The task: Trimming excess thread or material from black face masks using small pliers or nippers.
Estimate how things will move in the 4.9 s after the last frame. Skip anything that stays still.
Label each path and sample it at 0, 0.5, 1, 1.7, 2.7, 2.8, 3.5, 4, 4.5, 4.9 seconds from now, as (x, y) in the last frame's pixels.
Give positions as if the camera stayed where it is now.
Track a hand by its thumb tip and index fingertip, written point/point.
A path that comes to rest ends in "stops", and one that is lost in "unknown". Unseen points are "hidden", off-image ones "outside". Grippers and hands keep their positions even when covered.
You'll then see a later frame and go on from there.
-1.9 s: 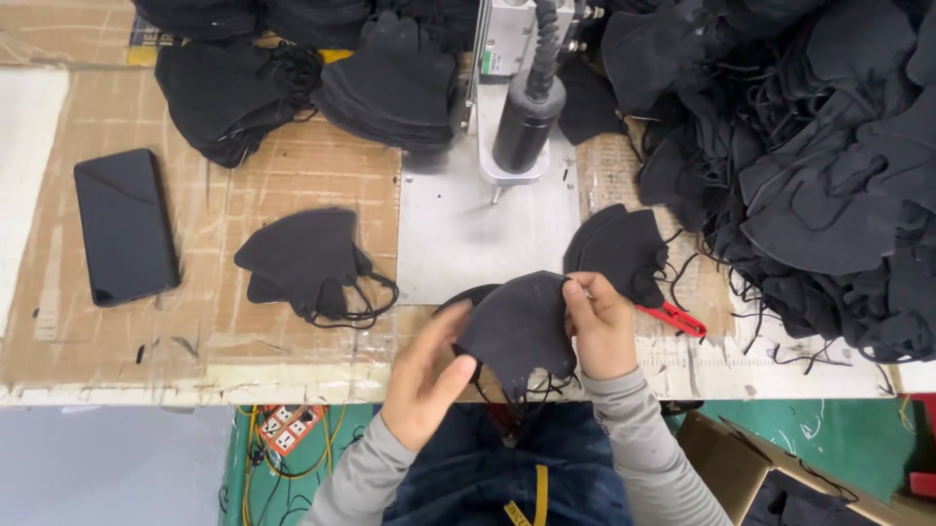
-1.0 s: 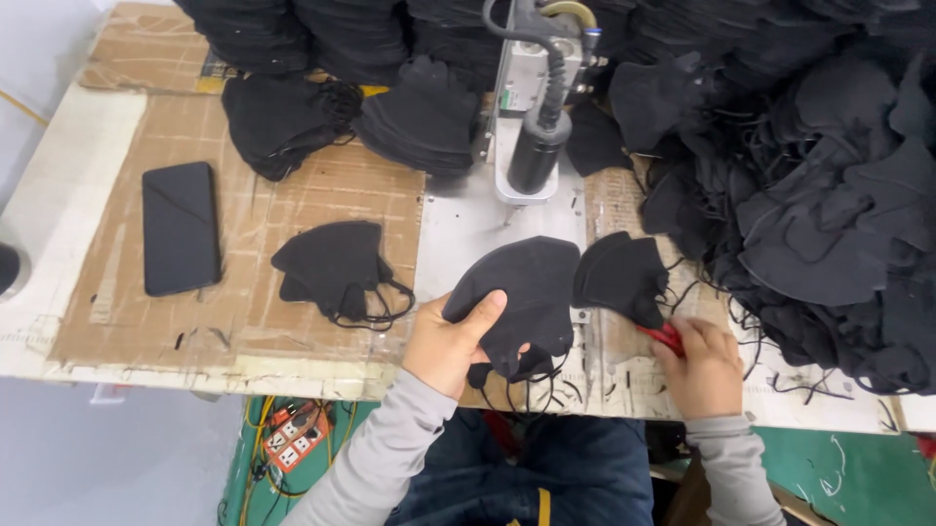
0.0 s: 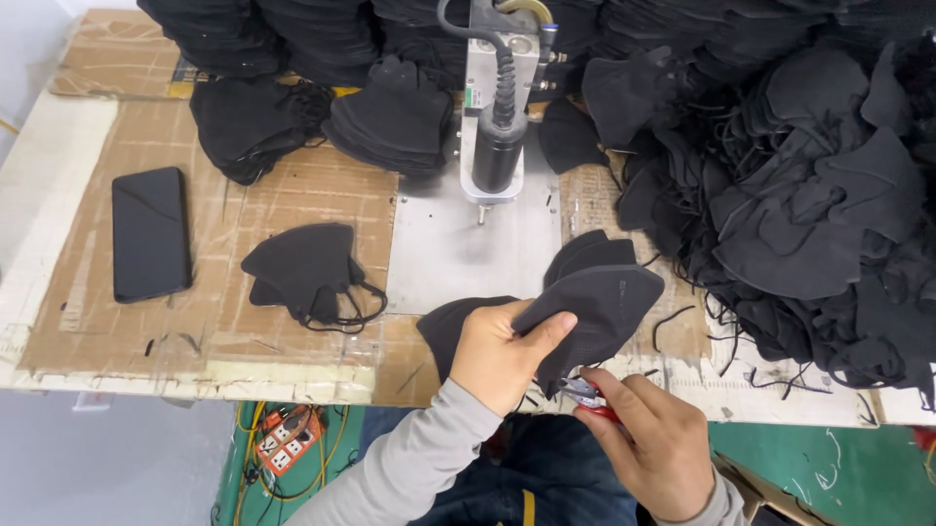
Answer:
red-handled thread nippers: (592, 400) (590, 407) (636, 408) (616, 422) (531, 329) (534, 326) (598, 446) (653, 350) (734, 289) (658, 338)
black face mask: (592, 311) (601, 328) (557, 325) (554, 332) (489, 341) (492, 339) (490, 333) (480, 341) (450, 342) (450, 342)
black face mask: (600, 256) (600, 256) (600, 256) (600, 256) (600, 256) (600, 256) (600, 256) (600, 256) (664, 272) (623, 269)
left hand: (570, 321)/(566, 327) (576, 359)/(576, 348) (530, 337)/(541, 302) (528, 342)/(544, 315) (504, 464)/(520, 406) (496, 472)/(507, 432) (506, 378)/(524, 358) (511, 447)/(520, 378) (495, 334)/(490, 300) (581, 292)/(584, 283)
right hand: (582, 415)/(589, 369) (582, 420)/(590, 376) (623, 418)/(634, 370) (608, 434)/(617, 389) (520, 328)/(544, 312) (523, 328)/(549, 296) (568, 438)/(559, 410) (630, 336)/(641, 325) (687, 284)/(684, 295) (624, 343)/(615, 348)

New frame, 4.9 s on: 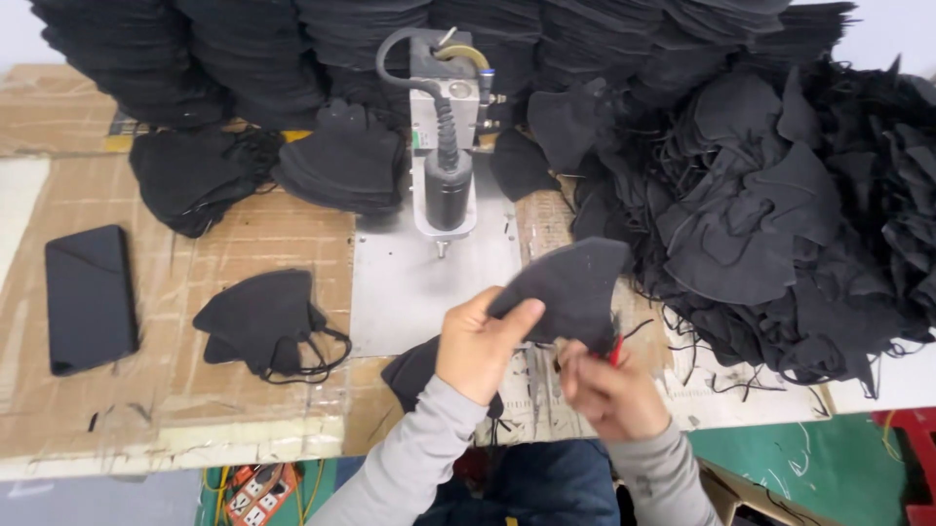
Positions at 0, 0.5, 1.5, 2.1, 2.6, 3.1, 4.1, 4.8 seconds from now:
red-handled thread nippers: (616, 348) (613, 392) (626, 430) (632, 380) (613, 425) (602, 435) (645, 350) (633, 327)
black face mask: (567, 292) (520, 301) (543, 327) (567, 354) (539, 349) (548, 356) (452, 354) (409, 371)
black face mask: (559, 281) (559, 281) (559, 281) (559, 281) (559, 281) (559, 281) (559, 281) (566, 341)
left hand: (539, 310)/(541, 301) (484, 303)/(489, 292) (512, 327)/(508, 328) (535, 351)/(536, 347) (527, 366)/(540, 350) (536, 376)/(549, 358) (460, 402)/(470, 377) (535, 339)/(535, 316)
right hand: (585, 355)/(578, 361) (599, 400)/(589, 393) (606, 424)/(590, 425) (598, 384)/(599, 379) (609, 440)/(607, 390) (598, 454)/(600, 397) (621, 337)/(621, 327) (617, 331)/(598, 312)

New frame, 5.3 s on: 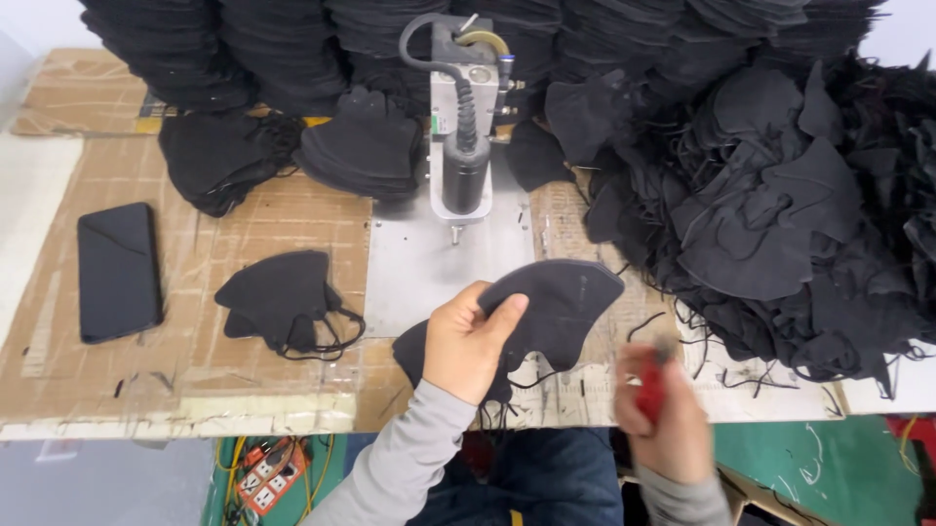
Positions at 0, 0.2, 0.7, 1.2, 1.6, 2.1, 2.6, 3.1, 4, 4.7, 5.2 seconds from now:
red-handled thread nippers: (651, 383) (614, 411) (558, 395) (620, 409) (596, 416) (588, 419) (587, 423) (673, 427) (567, 416) (646, 355) (684, 301)
black face mask: (554, 308) (569, 316) (574, 319) (535, 332) (535, 338) (536, 339) (533, 346) (532, 341) (498, 347) (465, 338) (492, 333)
left hand: (521, 302)/(519, 306) (536, 309)/(533, 311) (547, 319)/(546, 320) (517, 334)/(524, 309) (508, 336)/(519, 318) (500, 337)/(512, 324) (499, 345)/(510, 328) (499, 355)/(508, 326) (474, 353)/(480, 343) (438, 355)/(429, 332) (454, 338)/(451, 317)
right hand: (668, 367)/(625, 352) (612, 412)/(604, 376) (548, 406)/(562, 367) (610, 421)/(613, 377) (585, 432)/(589, 381) (579, 435)/(584, 381) (577, 437)/(584, 383) (652, 442)/(644, 410) (553, 437)/(560, 384) (642, 349)/(657, 331) (695, 308)/(697, 284)

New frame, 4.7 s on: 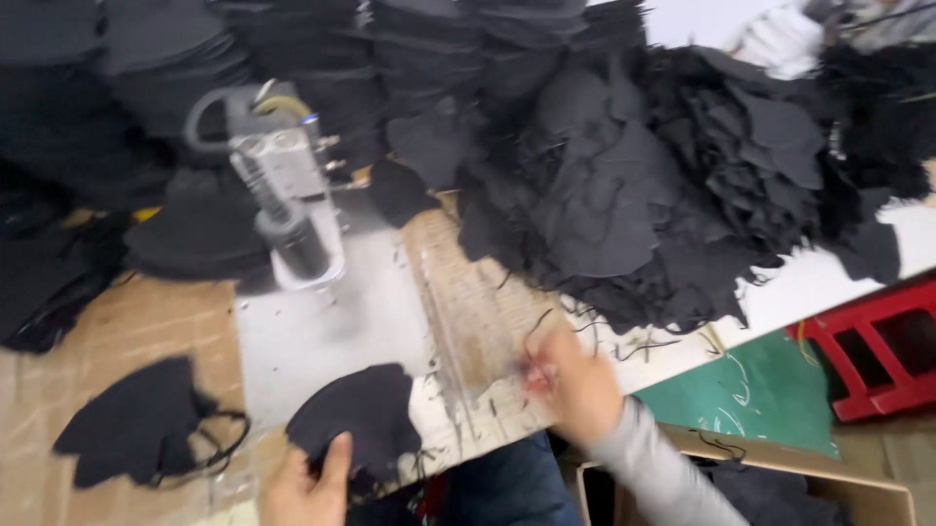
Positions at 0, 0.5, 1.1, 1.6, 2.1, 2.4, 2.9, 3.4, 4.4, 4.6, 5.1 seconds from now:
red-handled thread nippers: (535, 374) (555, 311) (566, 383) (485, 435) (483, 460) (543, 441) (530, 443) (599, 269) (604, 299) (533, 412) (505, 445)
black face mask: (358, 416) (371, 411) (307, 454) (307, 454) (307, 454) (307, 454) (307, 454) (307, 454) hidden hidden hidden
black face mask: hidden hidden (463, 368) (433, 377) (439, 399) (424, 403) (447, 391) (375, 403) (319, 451) stops
black face mask: hidden hidden hidden hidden hidden hidden hidden hidden (491, 359) (475, 369) (474, 384)
left hand: (343, 439)/(329, 416) (345, 422)/(335, 402) (456, 378)/(451, 389) (444, 393)/(440, 402) (456, 412)/(447, 421) (424, 405)/(428, 370) (434, 401)/(441, 375) (366, 430)/(348, 403) (479, 377)/(479, 380) (471, 378)/(469, 378) (478, 408)/(477, 404)
right hand: (531, 369)/(537, 349) (567, 314)/(560, 292) (564, 391)/(547, 356) (485, 454)/(477, 408) (490, 473)/(480, 431) (539, 457)/(528, 410) (530, 462)/(526, 417) (607, 270)/(610, 245) (586, 325)/(577, 301) (539, 416)/(527, 380) (507, 458)/(505, 417)

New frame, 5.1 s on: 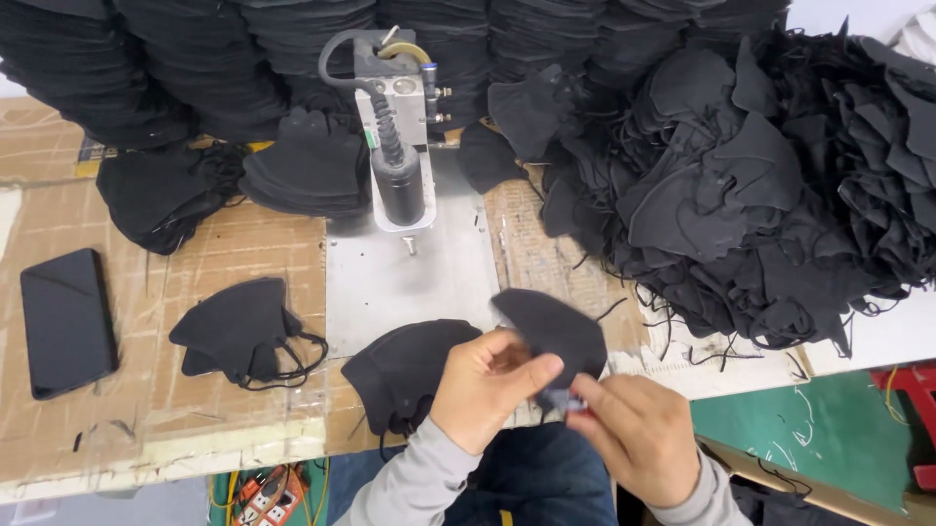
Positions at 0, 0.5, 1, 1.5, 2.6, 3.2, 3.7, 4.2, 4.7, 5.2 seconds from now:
red-handled thread nippers: (572, 405) (601, 405) (585, 408) (577, 433) (731, 195) (636, 280) (638, 267) (704, 259) (616, 359) (608, 366)
black face mask: (559, 336) (527, 345) (527, 346) (521, 360) (408, 357) stops
black face mask: hidden hidden hidden hidden (731, 164) (570, 247) (582, 272) (615, 257) (627, 288) (617, 297)
black face mask: hidden hidden hidden hidden hidden (511, 213) (539, 223) (495, 216) stops
left hand: (551, 364)/(549, 361) (518, 349)/(536, 334) (514, 353)/(530, 334) (509, 369)/(516, 340) (505, 354)/(509, 341) (526, 234)/(527, 230) (550, 247)/(548, 250) (594, 273)/(598, 265) (590, 299)/(590, 297) (581, 313)/(579, 301)
right hand: (570, 418)/(578, 378) (598, 417)/(600, 373) (585, 420)/(590, 374) (580, 443)/(580, 403) (698, 185)/(708, 183) (606, 294)/(612, 284) (617, 271)/(619, 266) (684, 271)/(675, 266) (608, 370)/(617, 330) (599, 381)/(608, 338)

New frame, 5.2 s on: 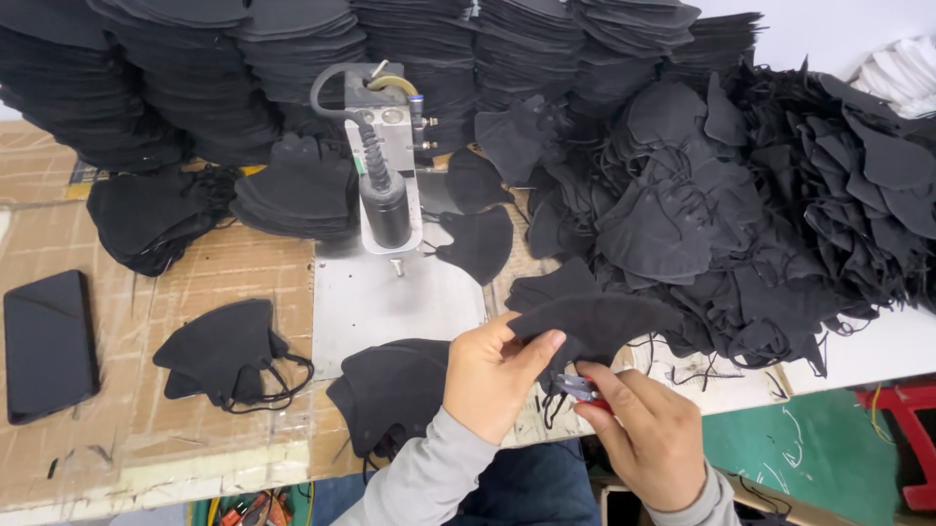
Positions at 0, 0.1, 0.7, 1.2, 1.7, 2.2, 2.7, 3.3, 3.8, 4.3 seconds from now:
red-handled thread nippers: (585, 392) (588, 392) (573, 402) (600, 407) (591, 418) (616, 482) (607, 316) (647, 355) (551, 419) (537, 460)
black face mask: (592, 323) (590, 322) (590, 342) (535, 326) (528, 331) (541, 367) (409, 380) (384, 388) stops
black face mask: (554, 283) (554, 283) (554, 283) (554, 283) (554, 283) (554, 283) (557, 303) (547, 332) (514, 338) (516, 366)
left hand: (558, 340)/(557, 327) (554, 336)/(557, 327) (553, 348)/(553, 338) (504, 338)/(511, 309) (496, 342)/(502, 316) (507, 378)/(516, 341) (391, 383)/(342, 353) (524, 351)/(515, 332) (506, 352)/(515, 348) (513, 385)/(523, 369)
right hand: (577, 407)/(584, 363) (580, 407)/(586, 364) (567, 418)/(573, 376) (599, 425)/(601, 376) (585, 437)/(590, 386) (620, 506)/(604, 456) (587, 314)/(611, 301) (639, 352)/(623, 342) (545, 434)/(545, 391) (544, 473)/(543, 430)

